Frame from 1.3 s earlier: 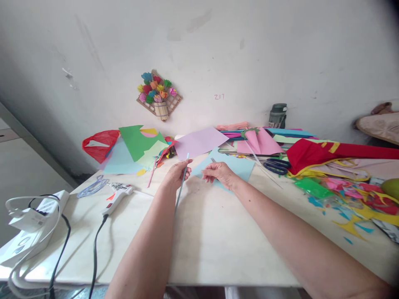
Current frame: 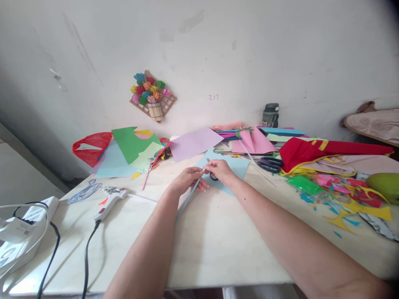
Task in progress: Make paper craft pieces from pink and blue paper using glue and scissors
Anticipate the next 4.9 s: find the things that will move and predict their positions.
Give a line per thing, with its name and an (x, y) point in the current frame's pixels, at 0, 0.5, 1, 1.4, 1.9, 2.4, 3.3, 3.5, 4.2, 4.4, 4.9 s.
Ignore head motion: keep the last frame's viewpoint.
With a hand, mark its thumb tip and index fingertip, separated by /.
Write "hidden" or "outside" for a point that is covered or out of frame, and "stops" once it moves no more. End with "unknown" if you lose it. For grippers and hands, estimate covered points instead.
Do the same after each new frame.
light blue rolled paper stick: (190, 194) (190, 203) (190, 203) (192, 201) (191, 198) (191, 198) (190, 199) (191, 198) (185, 190) stops
light blue paper sheet: (229, 169) (229, 169) (229, 169) (225, 172) (222, 168) (216, 176) stops
small black-handled scissors: (213, 175) (213, 175) (213, 175) (213, 175) (204, 174) (203, 178) stops
small red paper flower: hidden hidden hidden hidden (238, 157) (238, 157) (237, 158) (232, 152) (197, 164) stops
left hand: (205, 172)/(206, 175) (207, 170)/(206, 174) (208, 171)/(206, 174) (203, 166)/(202, 169) (198, 164)/(199, 166) (197, 165)/(196, 166) (199, 166)/(200, 167) (199, 165)/(200, 166) (197, 167)/(196, 172) stops
right hand: (204, 166)/(205, 169) (204, 166)/(202, 168) (205, 167)/(202, 169) (210, 164)/(214, 160) (198, 181)/(200, 169) (208, 171)/(209, 168) (238, 159)/(242, 156) (231, 154)/(233, 154) (198, 163)/(199, 164) stops

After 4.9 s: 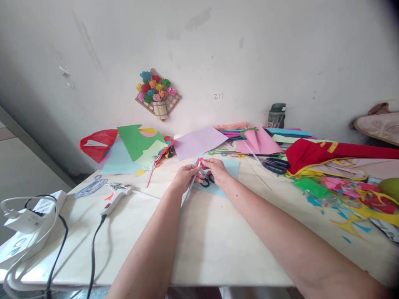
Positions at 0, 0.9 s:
light blue rolled paper stick: (190, 188) (180, 191)
small red paper flower: (200, 163) (182, 156)
left hand: (202, 167)/(201, 170) (185, 159)/(186, 159)
right hand: (202, 160)/(202, 163) (205, 170)/(205, 169)

